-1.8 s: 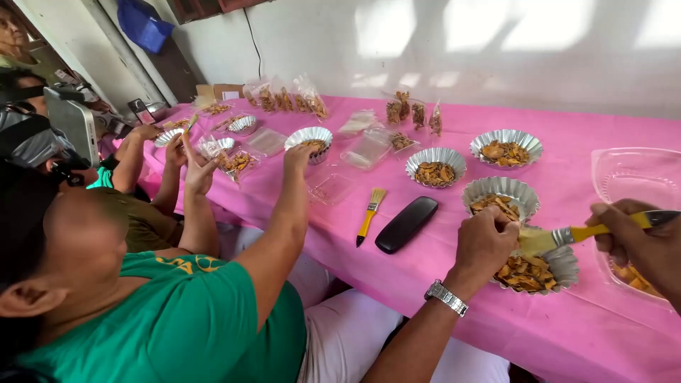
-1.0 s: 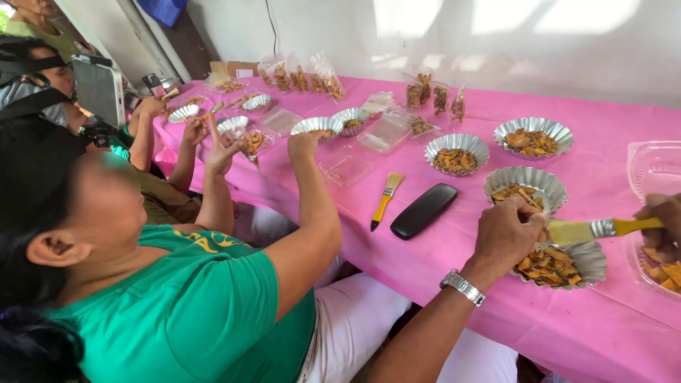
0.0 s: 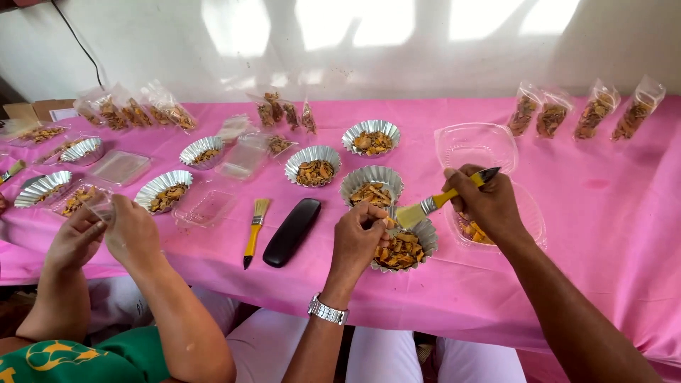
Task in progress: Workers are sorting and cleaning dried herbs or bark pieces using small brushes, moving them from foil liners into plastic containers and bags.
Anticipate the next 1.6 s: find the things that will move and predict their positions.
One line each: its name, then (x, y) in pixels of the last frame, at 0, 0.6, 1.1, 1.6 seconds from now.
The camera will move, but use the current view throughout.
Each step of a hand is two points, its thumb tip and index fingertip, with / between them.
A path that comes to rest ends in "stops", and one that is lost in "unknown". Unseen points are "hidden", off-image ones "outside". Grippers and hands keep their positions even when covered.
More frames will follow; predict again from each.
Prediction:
yellow-handled paintbrush: (439, 201) (542, 142) (587, 172) (563, 184)
left hand: (385, 222)/(387, 219) (474, 195)/(480, 202) (322, 155)/(328, 151) (282, 153)/(284, 162)
right hand: (447, 173)/(446, 190) (580, 122)/(562, 141) (648, 153)/(615, 171) (614, 165)/(588, 185)

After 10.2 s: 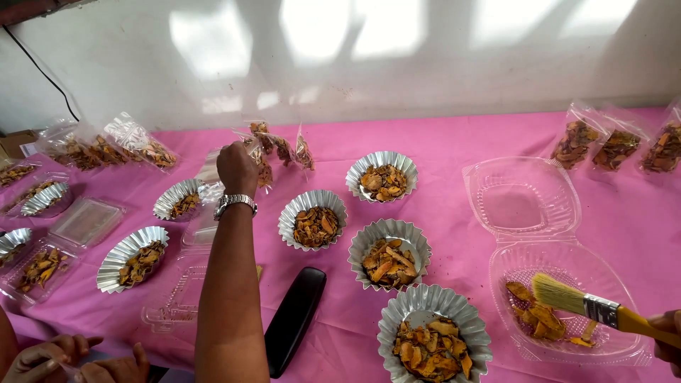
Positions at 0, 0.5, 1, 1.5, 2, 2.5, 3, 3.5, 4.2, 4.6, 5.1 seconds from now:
yellow-handled paintbrush: hidden (616, 317) (596, 304) (413, 280) (418, 285) stops
small clear bag of dried herbs: (262, 170) (265, 171) (248, 168) (312, 184) (381, 256) (409, 294) (418, 316) (415, 323) (420, 339) (442, 382) (422, 379)
left hand: (245, 157)/(245, 158) (273, 150)/(249, 155) (227, 154)/(232, 162) (279, 173)/(284, 177) (345, 221)/(350, 232) (364, 246)/(369, 275) (373, 287)/(379, 294) (373, 293)/(379, 318) (372, 312)/(379, 336) (402, 352)/(403, 369) outside/(409, 297)

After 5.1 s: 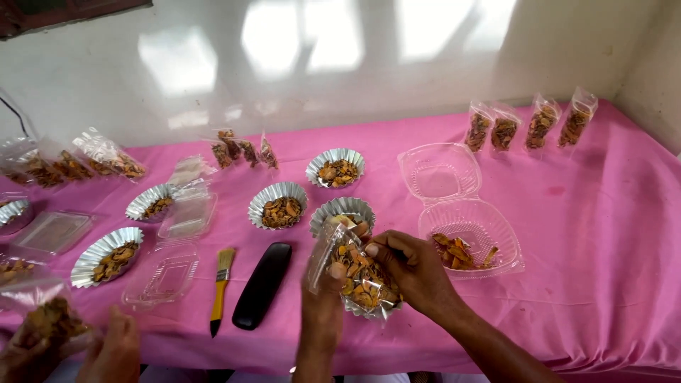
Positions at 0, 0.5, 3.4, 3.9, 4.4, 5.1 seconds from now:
yellow-handled paintbrush: (363, 236) (363, 236) (363, 236) (363, 236) (363, 236) (371, 213)
small clear bag of dried herbs: (358, 274) (349, 278) (223, 170) (227, 173) (228, 166) (228, 166)
left hand: (339, 267)/(346, 220) (317, 247)/(335, 222) (221, 162)/(214, 158) (222, 151)/(204, 156) (277, 148)/(277, 172) (342, 265)/(346, 257)

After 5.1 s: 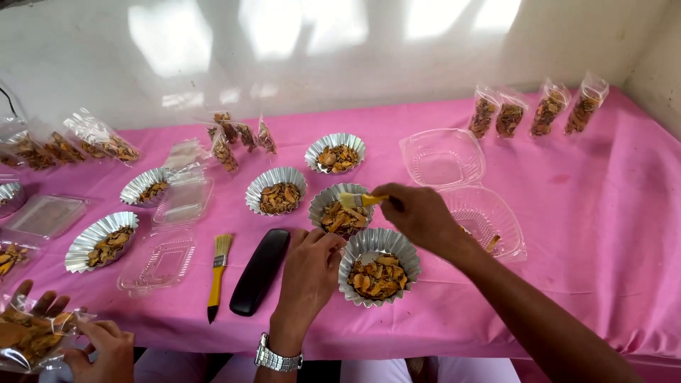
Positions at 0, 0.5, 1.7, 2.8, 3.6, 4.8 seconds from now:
yellow-handled paintbrush: (370, 200) (390, 210) (410, 279) (539, 229) (423, 271) (417, 281)
left hand: (340, 253)/(344, 244) (361, 283)/(362, 275) (356, 253)/(360, 257) (436, 225)/(444, 213) (370, 254)/(373, 264) (357, 252)/(360, 262)
right hand: (384, 203)/(375, 195) (407, 203)/(406, 197) (428, 289)/(423, 278) (578, 233)/(579, 235) (439, 290)/(439, 272) (432, 284)/(427, 283)

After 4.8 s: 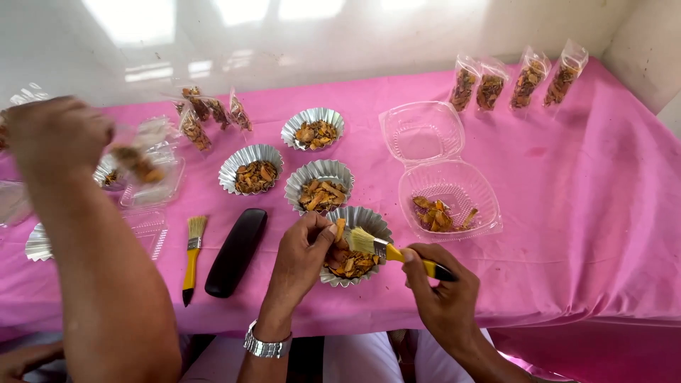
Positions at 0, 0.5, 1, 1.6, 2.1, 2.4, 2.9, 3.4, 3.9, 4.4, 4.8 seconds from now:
yellow-handled paintbrush: (393, 253) (381, 253) (388, 244) (506, 215) (399, 259) (389, 262) (401, 257) (440, 235) (492, 222) (450, 238) (424, 255)
left hand: (333, 227)/(337, 237) (332, 233)/(332, 231) (334, 227)/(333, 229) (357, 243)/(365, 244) (347, 238)/(348, 243) (339, 233)/(342, 243) (341, 241)/(348, 238) (366, 231)/(367, 226) (359, 242)/(359, 247) (355, 259)/(367, 242) (352, 237)/(356, 237)
right hand: (408, 256)/(403, 254) (392, 263)/(388, 256) (401, 257)/(398, 245) (531, 221)/(526, 218) (416, 275)/(414, 262) (402, 278)/(401, 265) (414, 276)/(414, 261) (458, 248)/(457, 243) (519, 229)/(514, 226) (469, 246)/(467, 240) (440, 268)/(439, 256)

